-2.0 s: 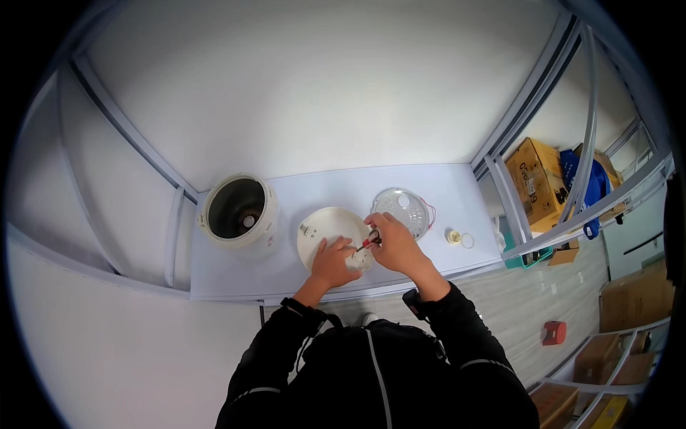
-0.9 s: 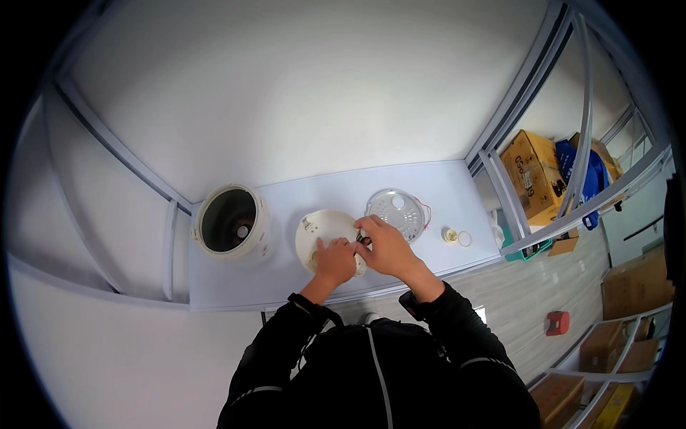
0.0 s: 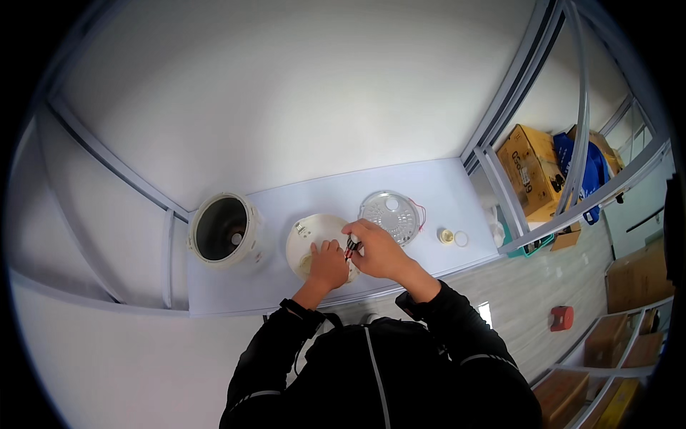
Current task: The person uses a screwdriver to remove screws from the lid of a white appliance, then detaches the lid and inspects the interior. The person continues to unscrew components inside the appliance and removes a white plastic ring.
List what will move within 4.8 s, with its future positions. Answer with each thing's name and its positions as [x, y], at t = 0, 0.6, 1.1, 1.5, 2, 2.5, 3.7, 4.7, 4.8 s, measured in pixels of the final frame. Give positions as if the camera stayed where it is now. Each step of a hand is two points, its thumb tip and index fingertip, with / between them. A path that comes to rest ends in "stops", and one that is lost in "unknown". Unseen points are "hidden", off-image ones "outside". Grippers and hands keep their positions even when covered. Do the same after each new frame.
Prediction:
red and black screwdriver: [352, 246] [352, 241] [383, 211] [387, 215] [383, 217] [362, 229] [323, 255] stops
white round cooker lid: [322, 247] [320, 247] [320, 248] [319, 249] [321, 250] [334, 257] [340, 249] [346, 254] [345, 254]
left hand: [346, 263]/[338, 256] [345, 262]/[336, 253] [340, 258]/[333, 257] [335, 253]/[331, 252] [301, 258]/[295, 246] [305, 264]/[284, 248] [327, 270]/[320, 260] stops
right hand: [352, 251]/[346, 231] [358, 246]/[345, 223] [389, 214]/[393, 184] [394, 216]/[399, 188] [387, 220]/[396, 190] [363, 231]/[372, 204] [325, 261]/[329, 240] [314, 254]/[332, 246] [312, 253]/[328, 246]

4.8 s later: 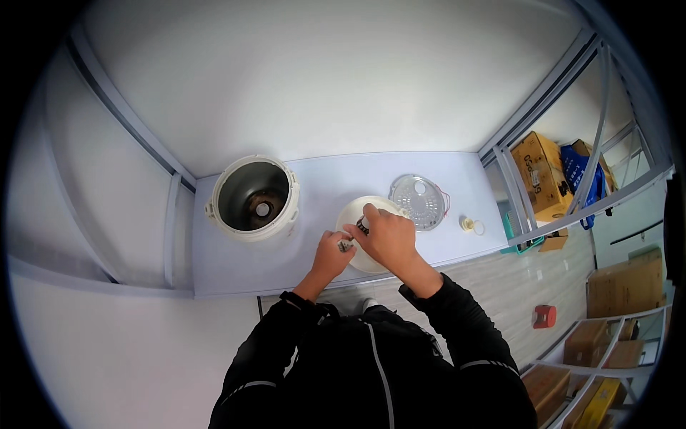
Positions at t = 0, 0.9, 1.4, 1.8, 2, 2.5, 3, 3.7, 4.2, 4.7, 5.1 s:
red and black screwdriver: [361, 227] [357, 225] [358, 234] [355, 240] [353, 234] hidden hidden hidden hidden hidden [353, 233]
right hand: [353, 229]/[372, 222] [349, 231]/[366, 224] [363, 241]/[360, 227] [356, 231]/[367, 216] [351, 237]/[352, 217] [351, 235]/[361, 222] [352, 238]/[364, 223] [355, 240]/[368, 226] [351, 235]/[357, 219] [357, 238]/[363, 220] [352, 230]/[355, 207]

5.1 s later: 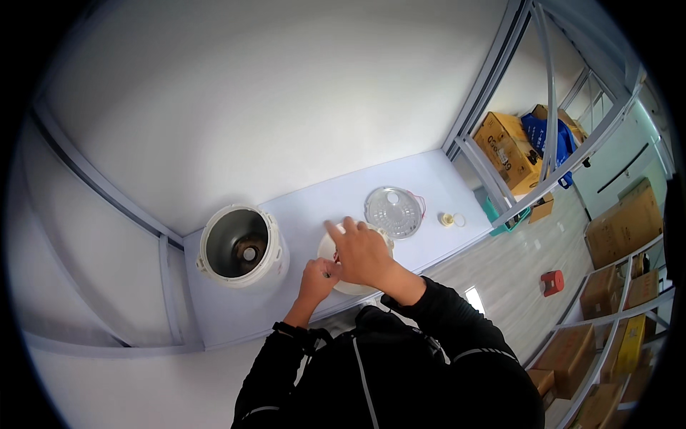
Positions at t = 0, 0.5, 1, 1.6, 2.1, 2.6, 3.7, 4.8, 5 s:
red and black screwdriver: [337, 257] [338, 254] [340, 255] [343, 255] [341, 256] [337, 257] [362, 237] [347, 261] [348, 264]
right hand: [335, 255]/[332, 232] [327, 260]/[320, 237] [340, 248]/[337, 230] [333, 255]/[330, 240] [334, 261]/[333, 240] [334, 262]/[333, 243] [361, 237]/[368, 217] [339, 271]/[346, 249] [340, 267]/[353, 252]

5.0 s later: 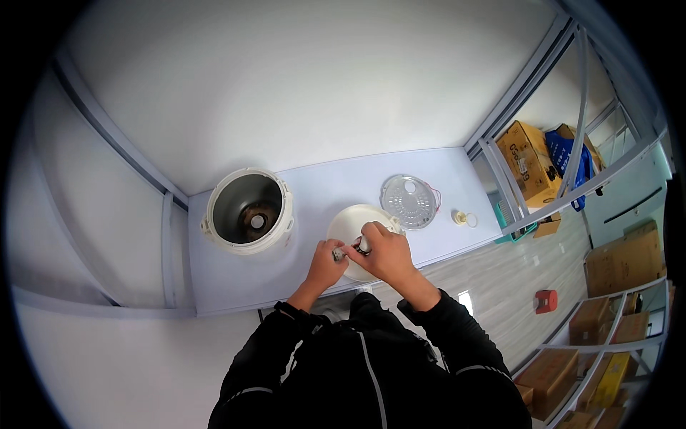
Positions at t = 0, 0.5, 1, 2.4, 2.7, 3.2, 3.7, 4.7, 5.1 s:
red and black screwdriver: [358, 246] [349, 244] [345, 246] [344, 249] [347, 245] [352, 241] [351, 246] [350, 252] [349, 251]
right hand: [350, 248]/[366, 234] [343, 249]/[350, 232] [349, 251]/[348, 237] [338, 251]/[342, 240] [347, 250]/[349, 235] [343, 247]/[351, 227] [354, 251]/[351, 234] [359, 253]/[362, 240] [351, 257]/[359, 243]

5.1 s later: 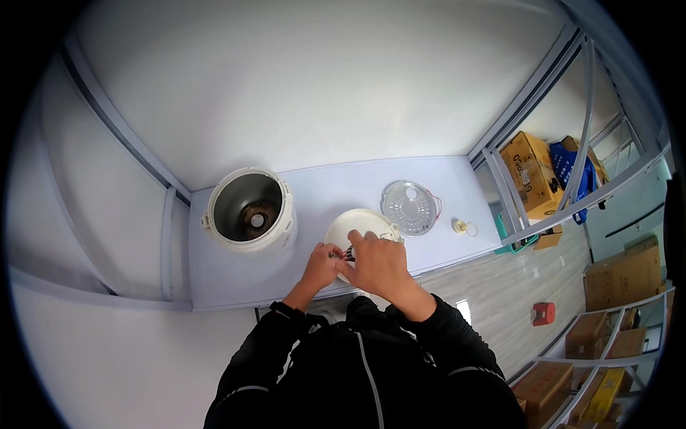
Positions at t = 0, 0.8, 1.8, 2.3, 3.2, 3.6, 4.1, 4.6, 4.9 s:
red and black screwdriver: [347, 254] [345, 249] [339, 253] [347, 253] [347, 245] [350, 243] [348, 239] [348, 238] [346, 246]
right hand: [349, 260]/[358, 247] [338, 255]/[340, 241] [338, 256]/[341, 243] [342, 252]/[348, 240] [344, 251]/[342, 229] [348, 250]/[346, 224] [341, 251]/[353, 233] [346, 243]/[352, 227] [342, 247]/[340, 227]

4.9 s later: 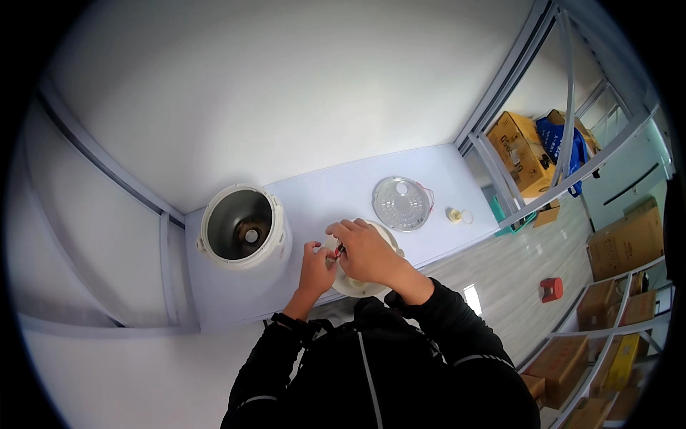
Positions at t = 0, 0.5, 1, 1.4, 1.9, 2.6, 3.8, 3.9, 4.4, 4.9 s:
red and black screwdriver: [340, 251] [345, 247] [346, 242] [339, 246] [369, 218] [448, 227] [408, 236] [407, 233] [398, 199] [384, 234]
white round cooker lid: [361, 258] [361, 259] [361, 249] [359, 246] [358, 246] [359, 245] [351, 248] [351, 246] [353, 211] [338, 231]
left hand: [334, 264]/[331, 256] [338, 263]/[332, 257] [337, 257]/[331, 251] [336, 253]/[332, 247] [335, 260]/[331, 256] [330, 258]/[315, 247] [342, 256]/[310, 256] [336, 254]/[308, 256] [324, 232]/[319, 225] [287, 241]/[309, 219]
right hand: [336, 253]/[332, 234] [346, 241]/[342, 223] [348, 246]/[351, 234] [344, 252]/[336, 238] [375, 222]/[378, 202] [452, 211]/[455, 201] [387, 235]/[382, 232] [386, 232]/[382, 230] [385, 206]/[384, 197] [382, 238]/[373, 227]

